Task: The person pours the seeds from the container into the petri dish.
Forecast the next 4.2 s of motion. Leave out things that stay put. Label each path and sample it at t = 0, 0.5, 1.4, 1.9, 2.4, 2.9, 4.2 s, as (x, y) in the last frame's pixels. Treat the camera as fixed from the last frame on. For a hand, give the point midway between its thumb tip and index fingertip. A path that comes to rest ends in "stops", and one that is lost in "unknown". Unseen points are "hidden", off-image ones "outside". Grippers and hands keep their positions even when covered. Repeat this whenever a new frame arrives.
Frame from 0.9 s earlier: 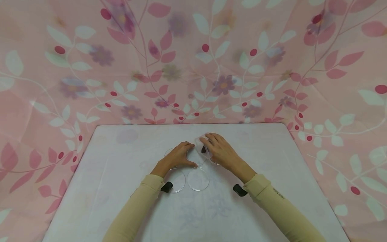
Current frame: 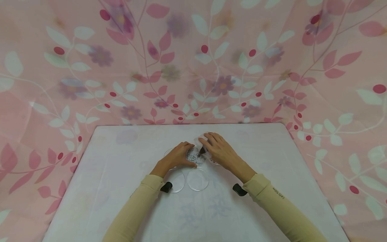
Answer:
clear plastic seed container: (203, 149) (202, 148) (205, 147) (207, 144) (217, 140) (233, 139) (247, 151)
right hand: (204, 146) (204, 147) (207, 147) (211, 145) (221, 142) (235, 140) (249, 152)

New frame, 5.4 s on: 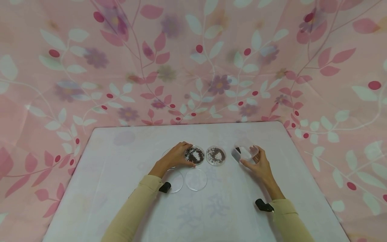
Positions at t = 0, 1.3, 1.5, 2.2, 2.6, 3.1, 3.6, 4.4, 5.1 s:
clear petri dish lid: (196, 179) (196, 179) (196, 179) (196, 179) (196, 179) (196, 179) (205, 166) (207, 150) (206, 150)
right hand: (248, 154) (220, 155) (209, 162) (192, 180) (192, 182) (193, 181) (199, 165) (206, 149) (205, 149)

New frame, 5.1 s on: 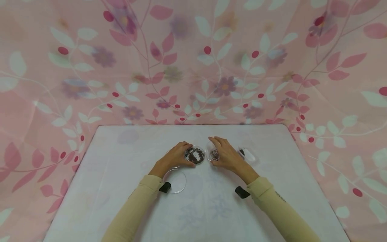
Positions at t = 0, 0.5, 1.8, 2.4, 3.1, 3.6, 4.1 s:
clear petri dish lid: (210, 151) (210, 151) (204, 151) (200, 152) (197, 153) (195, 155) (195, 156)
right hand: (209, 150) (208, 150) (202, 150) (198, 152) (195, 153) (190, 156) (190, 158)

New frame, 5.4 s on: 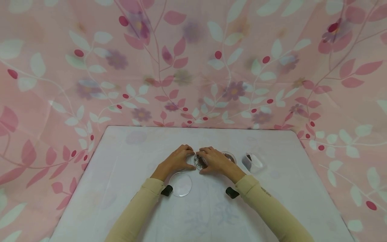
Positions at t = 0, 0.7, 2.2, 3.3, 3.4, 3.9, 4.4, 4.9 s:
clear plastic seed container: (253, 162) (253, 162) (253, 162) (253, 162) (253, 162) (253, 162) (256, 161) (256, 153)
clear petri dish base: (203, 161) (207, 172) (216, 183) stops
clear petri dish lid: (203, 161) (207, 171) (216, 182) stops
left hand: (194, 162) (194, 162) (184, 162) (192, 164) stops
right hand: (197, 164) (200, 175) (209, 186) (234, 158) (244, 153) (261, 157) (259, 159) (257, 154)

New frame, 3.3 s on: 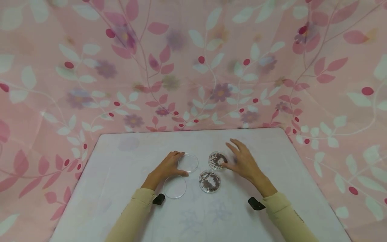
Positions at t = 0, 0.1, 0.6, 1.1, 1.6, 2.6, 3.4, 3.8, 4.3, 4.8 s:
clear plastic seed container: (243, 159) (243, 159) (243, 159) (245, 158) (245, 150) (215, 142) (201, 148) (198, 152) (196, 153) (195, 154)
right hand: (224, 156) (233, 151) (250, 154) (249, 156) (246, 151) (213, 142) (199, 150) (197, 153) (195, 155) (194, 156)

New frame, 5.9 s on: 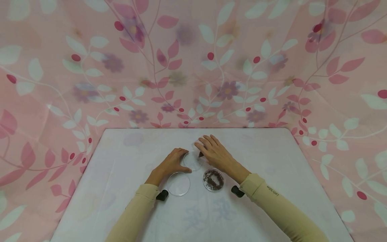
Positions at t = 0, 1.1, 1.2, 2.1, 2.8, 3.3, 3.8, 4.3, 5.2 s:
clear plastic seed container: (201, 152) (201, 152) (201, 152) (201, 151) (202, 151) (205, 150) (215, 147) (231, 150) (250, 163)
right hand: (200, 153) (199, 154) (199, 154) (199, 154) (200, 155) (205, 151) (214, 148) (232, 150) (253, 164)

